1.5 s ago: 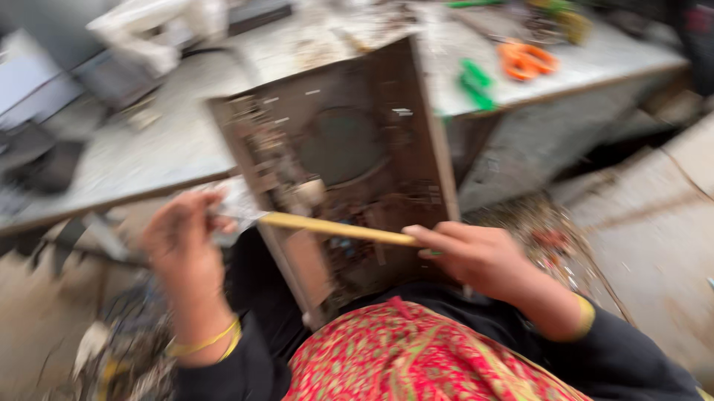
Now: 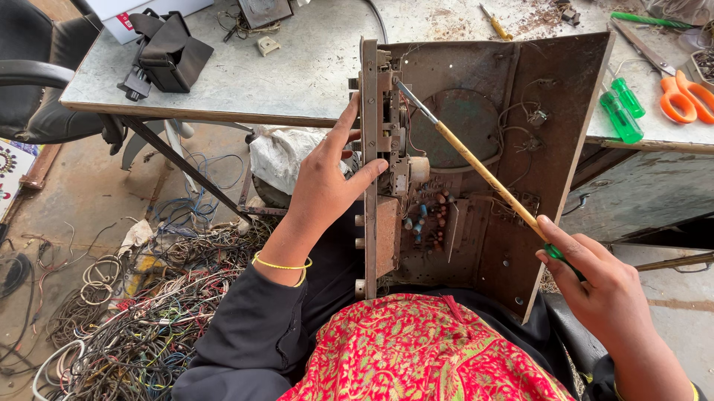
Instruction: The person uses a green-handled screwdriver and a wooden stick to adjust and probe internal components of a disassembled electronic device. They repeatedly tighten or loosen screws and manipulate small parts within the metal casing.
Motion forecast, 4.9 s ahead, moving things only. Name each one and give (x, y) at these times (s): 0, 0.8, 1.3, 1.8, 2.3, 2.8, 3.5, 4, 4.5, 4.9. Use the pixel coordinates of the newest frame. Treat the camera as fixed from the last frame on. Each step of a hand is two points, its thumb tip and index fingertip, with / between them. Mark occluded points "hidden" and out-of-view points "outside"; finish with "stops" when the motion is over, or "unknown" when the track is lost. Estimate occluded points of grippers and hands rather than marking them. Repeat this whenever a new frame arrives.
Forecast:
long green-handled screwdriver with yellow shaft: (496, 186) (489, 186) (452, 198) (464, 202) (453, 192) (471, 198) (437, 207) (443, 204) (439, 267) (399, 279)
open brown metal device casing: (469, 173) (467, 173) (468, 174) (473, 175) (470, 173) (479, 170) (473, 166) (481, 158) (461, 151) (449, 147)
left hand: (387, 166)/(356, 96) (378, 166)/(354, 99) (379, 166)/(356, 102) (387, 165)/(358, 100) (386, 164)/(360, 101) (383, 134)/(372, 80) (388, 145)/(359, 87) (391, 152)/(358, 91) (364, 164)/(333, 103) (362, 177)/(328, 114)
right hand: (541, 259)/(544, 216) (543, 277)/(544, 229) (483, 285)/(475, 242) (516, 289)/(515, 242) (500, 276)/(500, 227) (524, 280)/(524, 231) (471, 280)/(464, 238) (492, 286)/(489, 234) (508, 296)/(504, 275) (480, 297)/(482, 282)

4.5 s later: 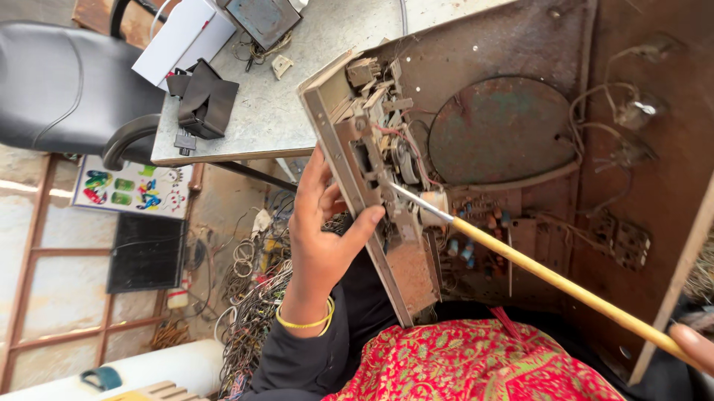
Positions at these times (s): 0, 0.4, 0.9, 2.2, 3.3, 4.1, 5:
long green-handled screwdriver with yellow shaft: (547, 274) (498, 275) (533, 266) (583, 272) (589, 267) (579, 284) hidden
open brown metal device casing: (519, 184) (507, 170) (508, 176) (484, 260) (484, 269) (457, 290) outside
left hand: (378, 208)/(320, 145) (380, 219)/(323, 154) (385, 221)/(330, 157) (358, 236)/(342, 199) (356, 227)/(343, 202) (372, 250)/(345, 219) (331, 229)/(313, 208)
right hand: (658, 330)/(655, 295) (616, 311)/(623, 289) (652, 309)/(668, 285) outside/(696, 343) (688, 392)/(683, 330) outside unknown

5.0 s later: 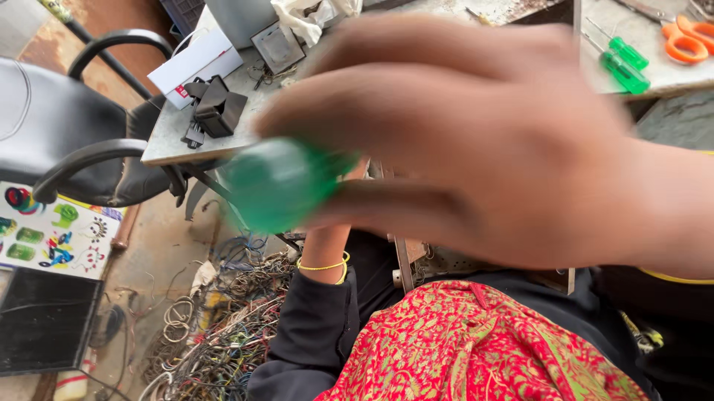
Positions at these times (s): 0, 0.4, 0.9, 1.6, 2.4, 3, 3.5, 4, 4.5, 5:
long green-handled screwdriver with yellow shaft: (292, 178) (318, 158) (322, 179) (345, 243) (352, 280) (362, 315) (349, 348) (352, 390) (333, 390) (422, 174)
open brown metal device casing: (491, 262) (450, 263) (554, 33) (534, 69) (496, 101) (497, 118) (488, 134) (488, 147) (487, 153) (486, 157)
left hand: (376, 142)/(370, 123) (372, 145)/(365, 128) (370, 155)/(360, 138) (413, 196)/(408, 180) (464, 250)/(468, 241) (409, 164)/(404, 147) (393, 151)/(385, 134) (390, 149)/(381, 133) (389, 161)/(384, 144) (394, 147)/(384, 141)
right hand: (349, 216)/(302, 121) (352, 229)/(318, 105) (357, 225)/(339, 111) (369, 306)/(306, 241) (385, 373)/(322, 322) (389, 365)/(320, 313) (386, 369)/(344, 330) (383, 397)/(349, 364) (405, 394)/(373, 362) (388, 394)/(305, 348)

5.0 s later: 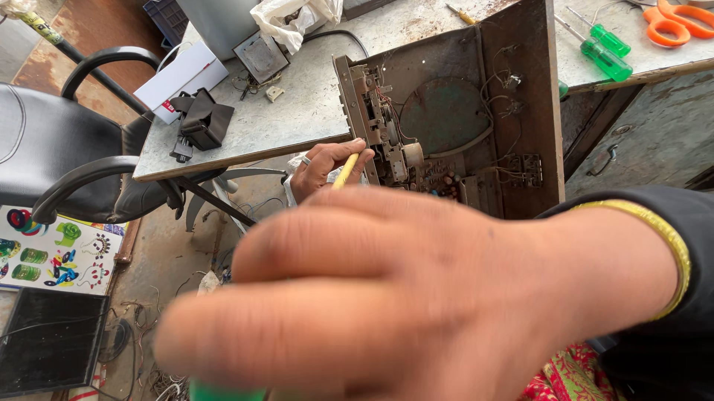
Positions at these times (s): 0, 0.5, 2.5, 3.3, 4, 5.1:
long green-handled screwdriver with yellow shaft: (344, 176) (250, 357) (509, 176) (499, 188) (490, 187) (472, 202)
open brown metal device casing: (460, 150) (459, 136) (460, 157) (457, 154) stops
left hand: (370, 148)/(358, 143) (371, 151)/(360, 144) (360, 151)/(358, 139) (357, 150)/(353, 137) (355, 154)/(350, 140) (362, 162)/(343, 137)
right hand: (311, 390)/(231, 351) (306, 375)/(233, 352) (617, 208)/(606, 169) (593, 225)/(566, 196) (581, 220)/(555, 194) (540, 255)/(524, 210)

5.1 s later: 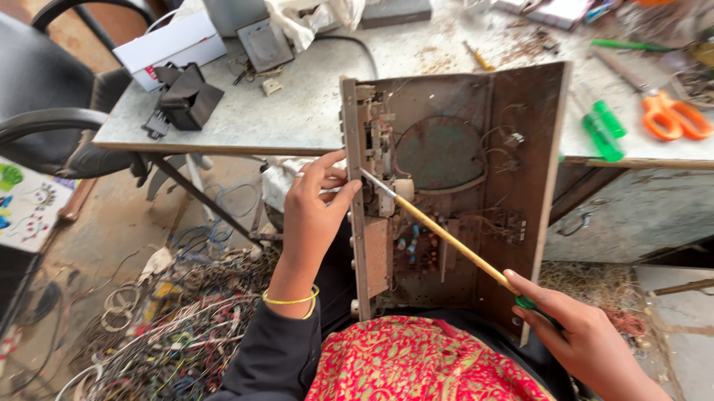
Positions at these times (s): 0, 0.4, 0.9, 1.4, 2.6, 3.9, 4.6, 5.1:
long green-handled screwdriver with yellow shaft: (460, 246) (502, 248) (502, 234) (485, 240) (479, 232) (471, 244) (494, 247) (509, 243)
left hand: (356, 184)/(342, 153) (354, 185)/(343, 156) (335, 176)/(340, 153) (321, 169)/(319, 141) (370, 186)/(342, 145) (370, 186)/(365, 160) (380, 183)/(380, 155) (384, 193)/(393, 173)
right hand: (516, 316)/(509, 267) (584, 338)/(573, 283) (555, 320)/(564, 286) (517, 311)/(519, 273) (540, 307)/(537, 268) (534, 316)/(518, 287) (573, 325)/(570, 280) (604, 324)/(605, 276)

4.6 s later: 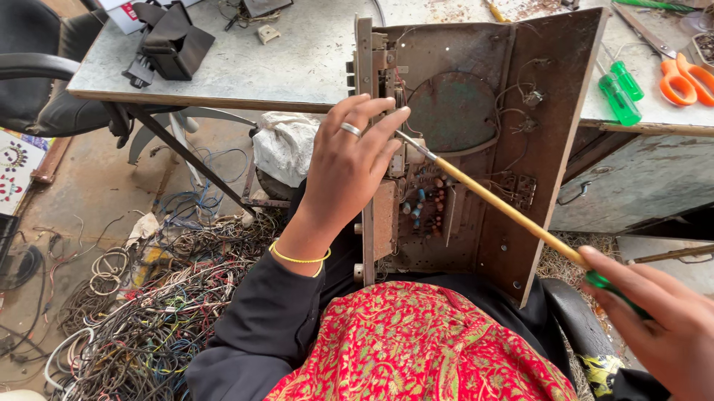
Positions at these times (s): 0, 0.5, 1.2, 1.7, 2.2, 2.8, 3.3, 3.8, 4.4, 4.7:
long green-handled screwdriver with yellow shaft: (511, 213) (528, 209) (571, 104) (581, 88) (555, 102) (516, 150) (506, 140) (498, 152) (436, 71) (357, 92)
open brown metal device casing: (469, 159) (471, 159) (475, 172) stops
left hand: (400, 142)/(404, 109) (405, 153)/(419, 130) (421, 125)/(428, 110) (421, 125)/(427, 109) (417, 122)/(428, 106) (421, 115)/(418, 106) (423, 127)/(431, 105) (429, 130)/(436, 107) (429, 115)/(423, 99) (425, 119)/(419, 103)
right hand: (589, 290)/(590, 246) (622, 288)/(629, 242) (679, 228)/(713, 175) outside outside (645, 304)/outside (681, 271)/outside (657, 254)/outside (411, 108)/(404, 98) (394, 101)/(386, 91)

